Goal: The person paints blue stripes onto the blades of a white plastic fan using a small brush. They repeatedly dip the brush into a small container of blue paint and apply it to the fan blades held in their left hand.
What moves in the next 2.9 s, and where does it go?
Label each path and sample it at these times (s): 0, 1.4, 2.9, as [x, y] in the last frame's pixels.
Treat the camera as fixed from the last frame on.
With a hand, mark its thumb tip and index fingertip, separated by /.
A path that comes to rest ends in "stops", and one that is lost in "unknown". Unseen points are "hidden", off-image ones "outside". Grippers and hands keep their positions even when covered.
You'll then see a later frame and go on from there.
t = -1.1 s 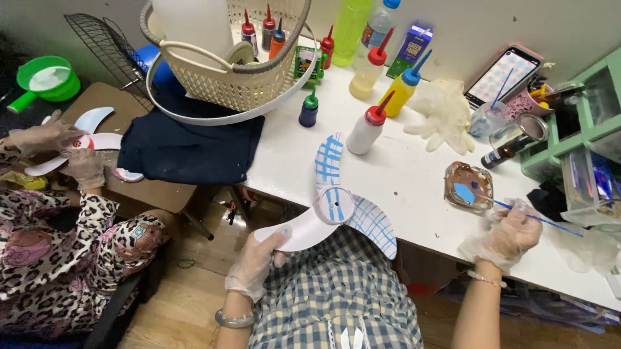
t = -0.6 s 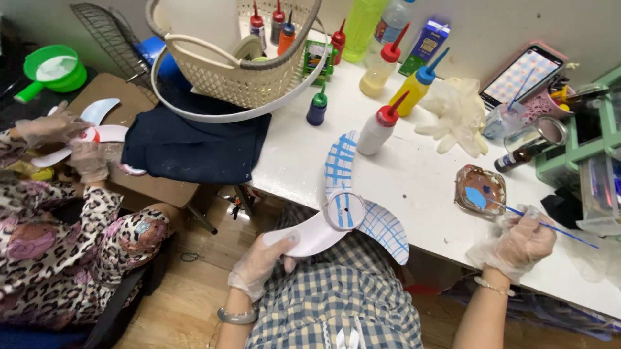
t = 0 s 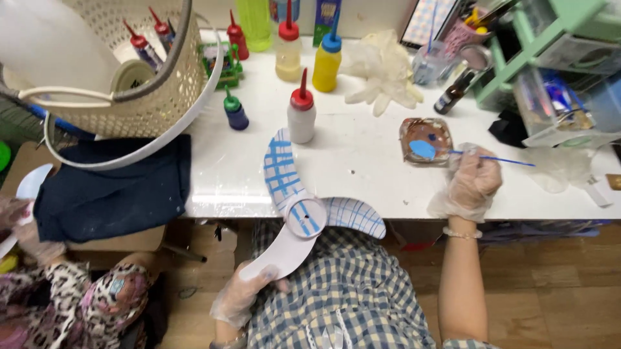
white plastic three-blade fan with blue stripes: [306, 217] [310, 209] [319, 221]
thin blue paintbrush: [488, 158] [466, 156] [380, 254]
right hand: [477, 147]/[468, 155] [449, 147]/[442, 148] [353, 236]/[354, 231]

